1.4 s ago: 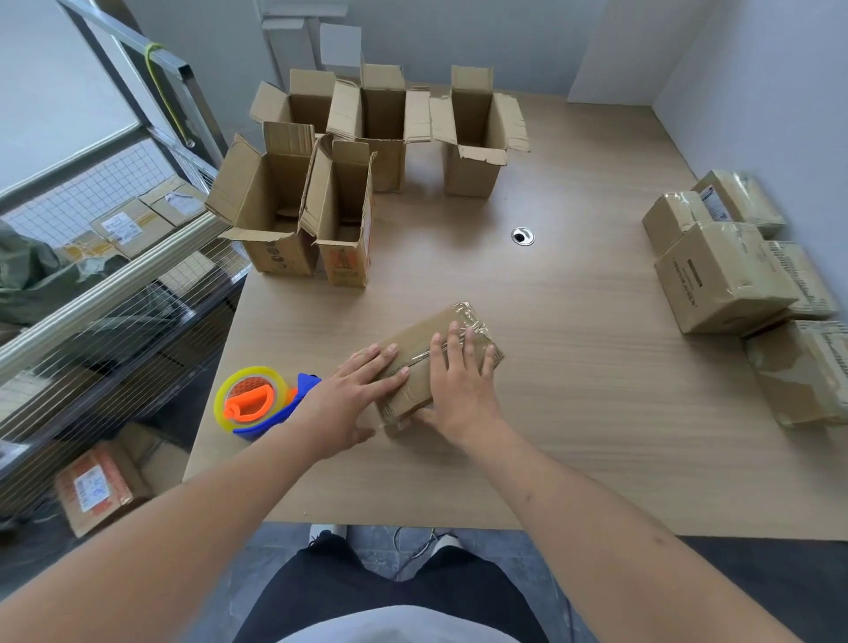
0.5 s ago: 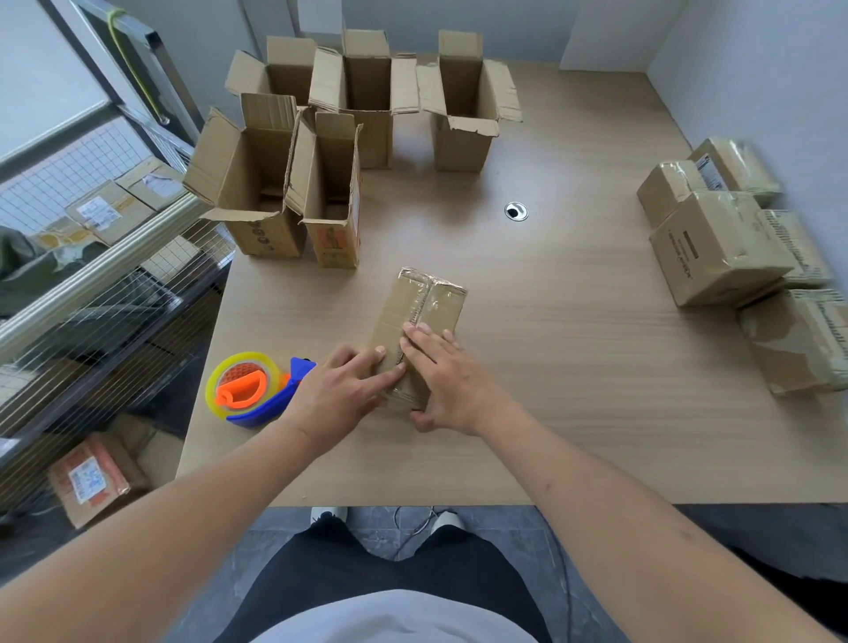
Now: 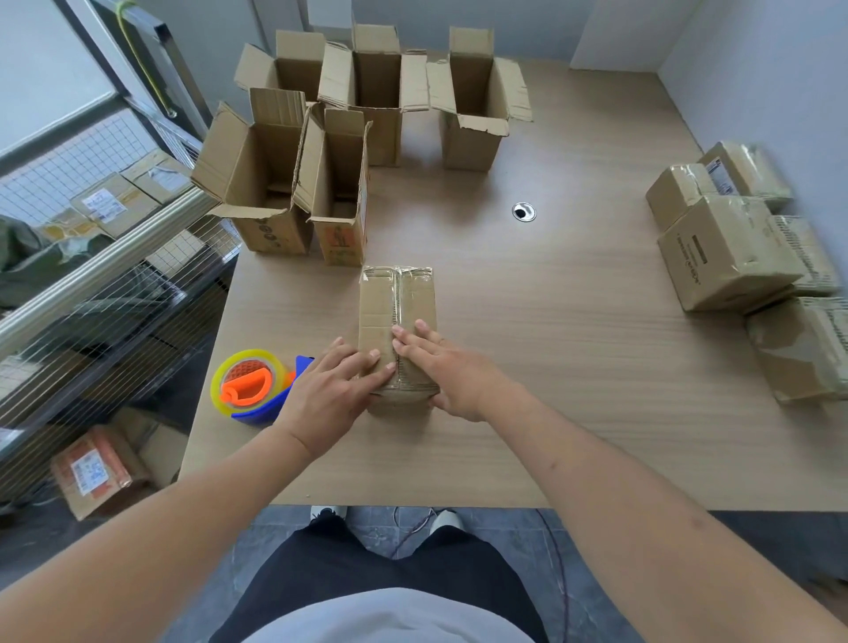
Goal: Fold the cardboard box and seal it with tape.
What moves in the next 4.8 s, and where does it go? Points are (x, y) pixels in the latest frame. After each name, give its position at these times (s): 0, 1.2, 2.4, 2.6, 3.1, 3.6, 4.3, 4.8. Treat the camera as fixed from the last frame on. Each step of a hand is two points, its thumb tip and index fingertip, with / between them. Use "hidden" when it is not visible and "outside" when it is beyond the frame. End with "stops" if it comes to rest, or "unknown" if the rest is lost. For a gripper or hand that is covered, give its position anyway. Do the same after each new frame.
taped cardboard box: (398, 331) (401, 324) (403, 319) (408, 321) (414, 309) (482, 284) (773, 411) (833, 390)
left hand: (368, 388)/(384, 365) (348, 355)/(376, 326) (353, 360)/(377, 316) (337, 335)/(353, 292) (324, 280)/(344, 241) (387, 241)/(417, 185) (743, 391)/(774, 321) (806, 333)/(826, 287)
right hand: (433, 397)/(395, 337) (383, 385)/(401, 325) (378, 373)/(406, 297) (378, 368)/(407, 293) (366, 331)/(414, 271) (426, 304)/(498, 237) (811, 487)/outside outside

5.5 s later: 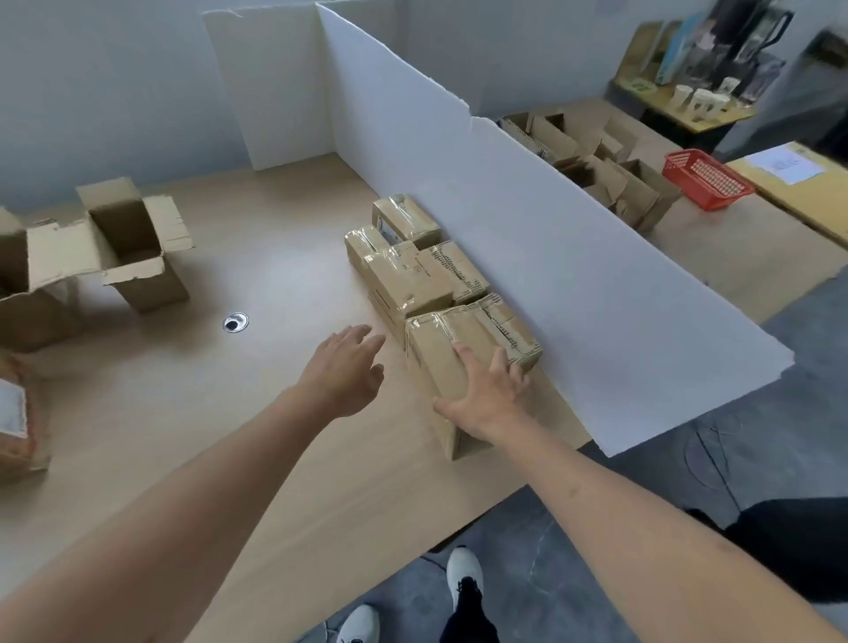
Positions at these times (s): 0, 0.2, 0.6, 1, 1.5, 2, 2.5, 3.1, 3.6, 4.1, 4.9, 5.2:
taped cardboard box: (454, 371) (451, 364) (447, 355) (447, 351) (452, 358) stops
narrow cardboard box with red print: (19, 418) (19, 418) (19, 418) (19, 418) (19, 418) (19, 418) (19, 418) (19, 418) (19, 418) (28, 434) (106, 520) (112, 532)
left hand: (378, 363)/(379, 333) (400, 357)/(396, 330) (417, 365)/(409, 342) (416, 372)/(408, 348) (396, 336)/(383, 307) (237, 426)/(200, 385) outside outside outside outside outside outside
right hand: (430, 401)/(457, 346) (447, 391)/(462, 340) (448, 384)/(461, 334) (447, 369)/(460, 330) (422, 339)/(421, 303) (306, 379)/(287, 333) outside outside outside outside (128, 503)/(88, 512) (133, 504)/(97, 507)

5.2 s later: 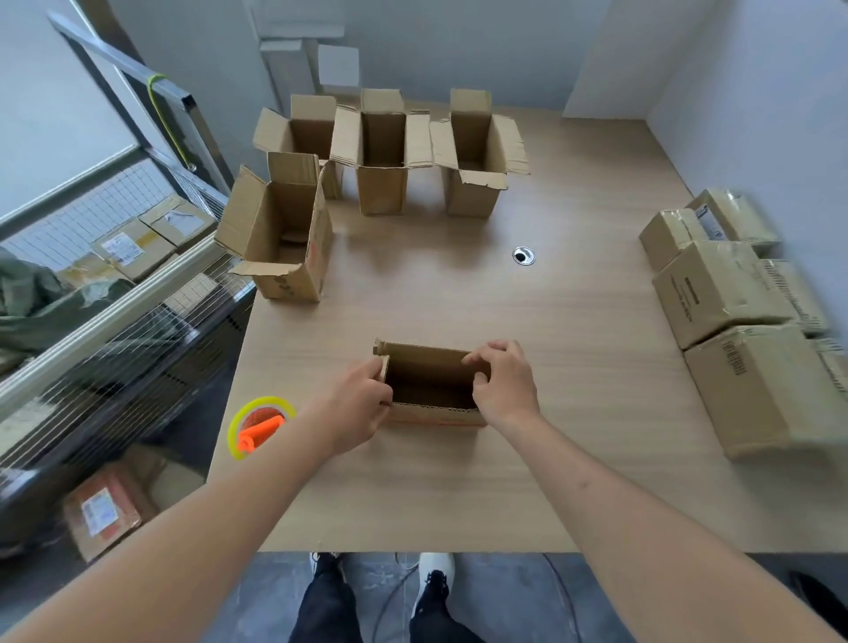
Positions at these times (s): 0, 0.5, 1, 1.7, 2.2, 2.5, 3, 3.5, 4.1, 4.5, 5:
narrow cardboard box with red print: (431, 386) (410, 394) (402, 399) (377, 397) (347, 403) (366, 415) (458, 421) stops
blue and orange tape dispenser: (265, 428) (265, 428) (265, 428) (280, 429) (271, 428) (293, 375) (370, 381) stops
left hand: (387, 405)/(382, 408) (372, 400)/(377, 378) (377, 392)/(353, 365) (312, 460)/(270, 414) (286, 456)/(256, 431) (302, 413)/(273, 369) (356, 422)/(371, 368) (358, 420)/(372, 370) (358, 423)/(376, 363) (396, 412)/(408, 363) (382, 417)/(399, 365)
right hand: (489, 377)/(464, 365) (461, 377)/(447, 336) (429, 387)/(438, 373) (417, 398)/(409, 374) (424, 399)/(411, 373) (435, 402)/(417, 373) (460, 398)/(435, 375) (434, 392)/(426, 387) (445, 383)/(427, 387) (430, 385)/(425, 380) (431, 387)/(427, 381)

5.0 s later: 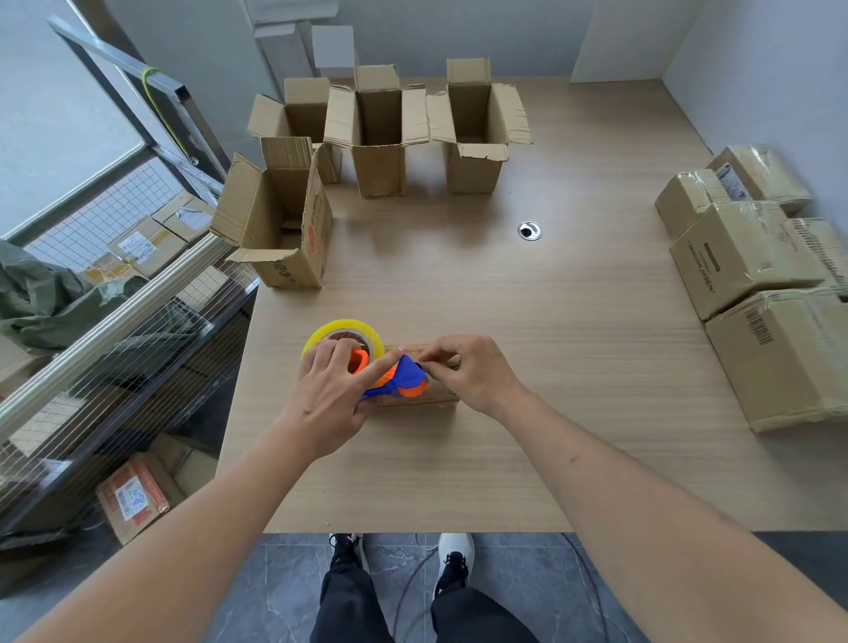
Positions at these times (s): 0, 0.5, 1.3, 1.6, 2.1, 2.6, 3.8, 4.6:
blue and orange tape dispenser: (363, 363) (366, 369) (335, 369) (331, 363) (329, 357) (328, 356) (326, 326) (335, 330)
left hand: (379, 397)/(393, 345) (380, 401)/(396, 350) (356, 389)/(356, 341) (353, 389)/(359, 339) (357, 383)/(363, 339) (360, 379)/(365, 338) (337, 369)/(356, 331) (336, 374)/(368, 335)
right hand: (426, 366)/(423, 360) (437, 370)/(433, 372) (438, 340)/(435, 340) (433, 324)/(424, 316) (429, 329)/(436, 331) (440, 328)/(451, 332) (383, 353)/(384, 341) (404, 359)/(394, 352)

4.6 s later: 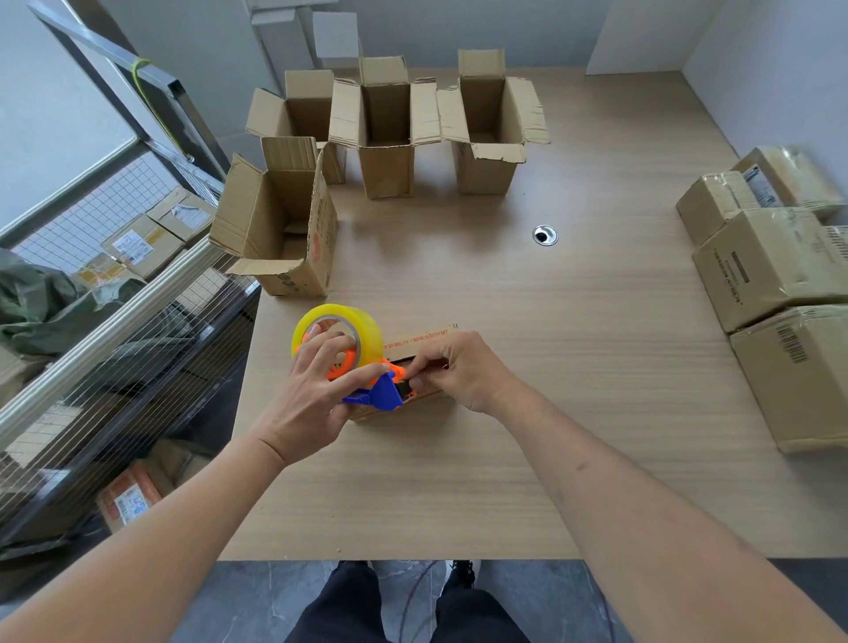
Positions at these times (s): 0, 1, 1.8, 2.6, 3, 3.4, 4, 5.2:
blue and orange tape dispenser: (347, 358) (347, 354) (337, 357) (343, 352) (345, 359) (335, 370) (318, 375) (346, 364)
left hand: (347, 398)/(382, 359) (352, 395)/(374, 347) (338, 391)/(352, 337) (342, 388)/(361, 340) (348, 393)/(361, 340) (339, 404)/(351, 346) (318, 387)/(330, 328) (360, 370)/(363, 321)
right hand: (420, 383)/(409, 377) (406, 362)/(389, 351) (388, 356)/(383, 358) (382, 354)/(385, 354) (385, 353)/(385, 353) (382, 361)/(381, 364) (429, 339)/(429, 348) (433, 338)/(446, 355)

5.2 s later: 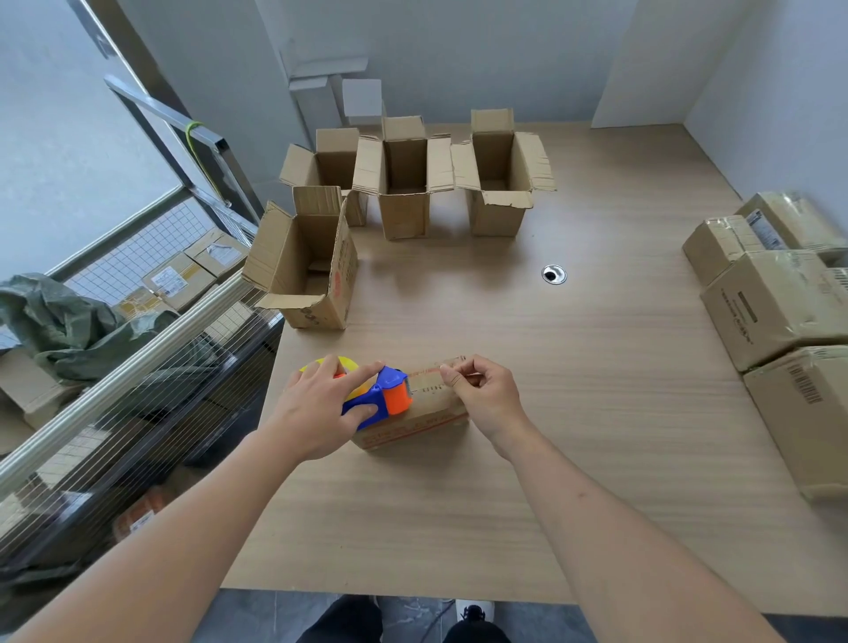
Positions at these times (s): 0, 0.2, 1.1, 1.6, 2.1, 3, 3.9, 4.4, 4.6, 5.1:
blue and orange tape dispenser: (360, 392) (357, 395) (354, 396) (354, 399) (353, 397) (272, 433) (288, 457) (290, 446) (288, 449) (266, 460)
left hand: (373, 399)/(378, 353) (369, 412)/(377, 362) (373, 415)/(385, 368) (373, 420)/(387, 371) (377, 419)/(388, 372) (288, 420)/(307, 390) (306, 433)/(316, 436) (312, 424)/(317, 428) (309, 426)/(309, 435) (283, 435)/(289, 437)
right hand: (443, 370)/(455, 387) (451, 375)/(461, 387) (475, 375)/(484, 387) (474, 393)/(463, 377) (436, 362)/(444, 338) (435, 360)/(441, 343) (330, 402)/(388, 361) (339, 413)/(381, 373) (339, 413)/(379, 376) (336, 421)/(376, 375)

